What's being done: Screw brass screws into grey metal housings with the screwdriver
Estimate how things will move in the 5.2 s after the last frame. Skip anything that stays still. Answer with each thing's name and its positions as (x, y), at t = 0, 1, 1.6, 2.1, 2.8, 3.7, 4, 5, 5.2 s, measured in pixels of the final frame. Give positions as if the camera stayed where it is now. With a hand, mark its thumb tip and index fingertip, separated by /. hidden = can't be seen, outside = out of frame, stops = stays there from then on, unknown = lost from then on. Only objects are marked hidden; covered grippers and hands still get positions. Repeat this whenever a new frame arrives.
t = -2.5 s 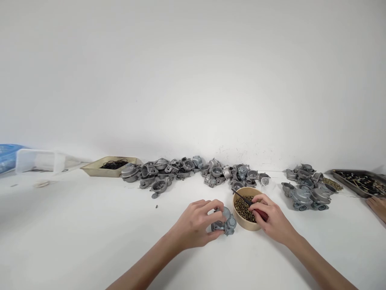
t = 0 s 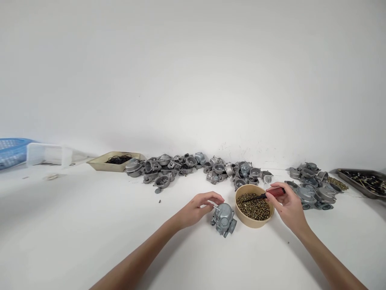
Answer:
red-handled screwdriver: (265, 195) (268, 193) (267, 194) (271, 192) (266, 195) (273, 191) stops
left hand: (217, 206)/(223, 203) (216, 206)/(223, 206) (217, 205)/(223, 206) (217, 205)/(223, 206) (216, 207)/(223, 206) (218, 199)/(221, 203) (223, 189)/(224, 188) (234, 193)/(232, 189) (213, 199)/(210, 197)
right hand: (267, 193)/(271, 187) (270, 189)/(273, 185) (269, 189)/(273, 185) (272, 188)/(276, 185) (268, 191)/(272, 188) (276, 185)/(279, 183) (281, 183)/(283, 182) stops

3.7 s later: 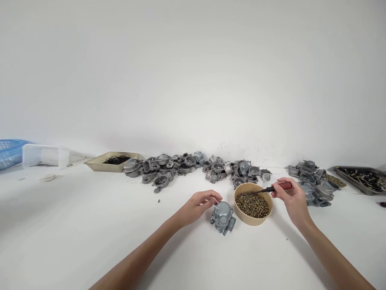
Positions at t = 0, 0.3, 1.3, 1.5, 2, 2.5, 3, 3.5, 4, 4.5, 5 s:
left hand: (217, 197)/(221, 201) (222, 187)/(224, 187) (233, 192)/(231, 187) (212, 198)/(210, 196) (213, 215)/(213, 215) (213, 214)/(214, 215) (215, 213)/(213, 217) (214, 212)/(214, 218) (216, 207)/(214, 211) stops

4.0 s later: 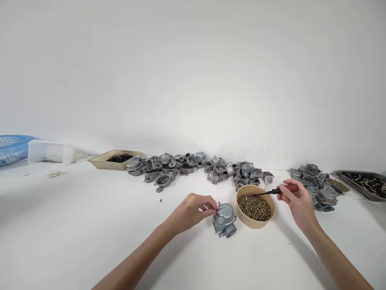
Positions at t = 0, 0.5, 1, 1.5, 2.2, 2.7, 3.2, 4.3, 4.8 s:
red-handled screwdriver: (276, 191) (277, 191) (271, 196) (276, 193) (273, 194) (276, 193) (265, 198) (269, 199) (266, 202)
small brass screw: hidden hidden hidden hidden hidden hidden hidden (240, 207) (236, 215)
left hand: (218, 209)/(216, 213) (216, 209)/(216, 214) (215, 209)/(216, 213) (215, 209)/(217, 213) (215, 211)/(217, 214) (214, 210)/(217, 215) (215, 210)/(217, 215) (230, 225)/(229, 202) (228, 224)/(231, 207)
right hand: (281, 184)/(284, 183) (281, 184)/(282, 185) (275, 188)/(276, 188) (277, 189)/(281, 186) (276, 189)/(280, 187) (279, 189)/(283, 188) (268, 194)/(271, 194) (278, 190)/(280, 191) (274, 193)/(276, 193)

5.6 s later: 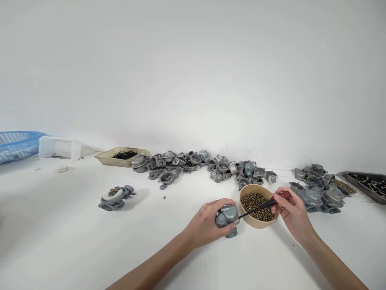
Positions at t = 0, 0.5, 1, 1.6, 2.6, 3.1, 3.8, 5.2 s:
red-handled screwdriver: (268, 204) (268, 205) (268, 204) (269, 204) (272, 201) (268, 203) (270, 202) (245, 189)
left hand: (232, 224)/(235, 207) (232, 225)/(235, 206) (237, 222)/(235, 209) (237, 222)/(235, 209) (239, 221)/(236, 209) (237, 228)/(236, 209) stops
right hand: (275, 195)/(277, 194) (275, 195)/(277, 194) (274, 195)/(276, 194) (276, 194)/(277, 194) (281, 192)/(281, 190) (276, 194)/(277, 192) (279, 192)/(279, 188) (246, 182)/(236, 167)

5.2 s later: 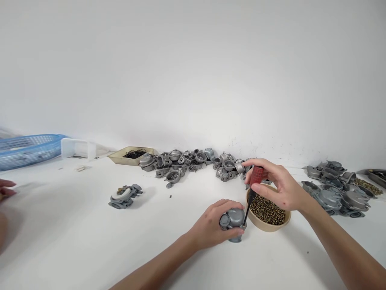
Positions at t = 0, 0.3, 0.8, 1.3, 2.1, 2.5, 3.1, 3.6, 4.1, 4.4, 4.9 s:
red-handled screwdriver: (252, 192) (250, 198) stops
right hand: (253, 184)/(242, 167) (249, 197)/(236, 175) (251, 193)/(237, 178) (250, 193)/(238, 175) (248, 196)/(238, 179) (247, 196)/(237, 180) (253, 197)/(236, 182) (256, 198)/(239, 185) (246, 196)/(235, 178) (253, 199)/(242, 186) (253, 194)/(241, 181)

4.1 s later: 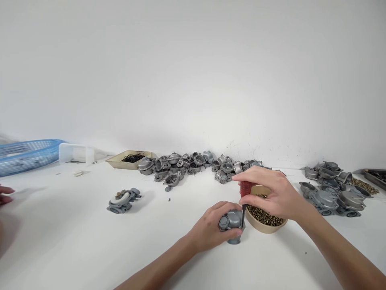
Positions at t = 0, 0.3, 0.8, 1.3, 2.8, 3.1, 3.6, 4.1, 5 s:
grey metal housing: (233, 223) (233, 223) (233, 223) (233, 222) (239, 234) (238, 243) (239, 246) (227, 214) (226, 218)
red-handled screwdriver: (245, 201) (247, 203) (247, 201) (244, 199) (255, 181) (258, 180) (260, 179) (252, 187) (240, 194)
left hand: (240, 230)/(240, 211) (240, 230)/(241, 212) (240, 231)/(240, 212) (240, 230)/(240, 211) (235, 212)/(240, 218) (223, 247)/(249, 238) (231, 257)/(247, 246) (232, 223)/(226, 206) (235, 231)/(235, 205)
right hand: (243, 197)/(231, 181) (249, 200)/(239, 187) (249, 195)/(237, 183) (241, 197)/(236, 180) (255, 170)/(253, 153) (259, 168)/(258, 152) (260, 168)/(259, 152) (253, 175)/(251, 157) (240, 186)/(236, 170)

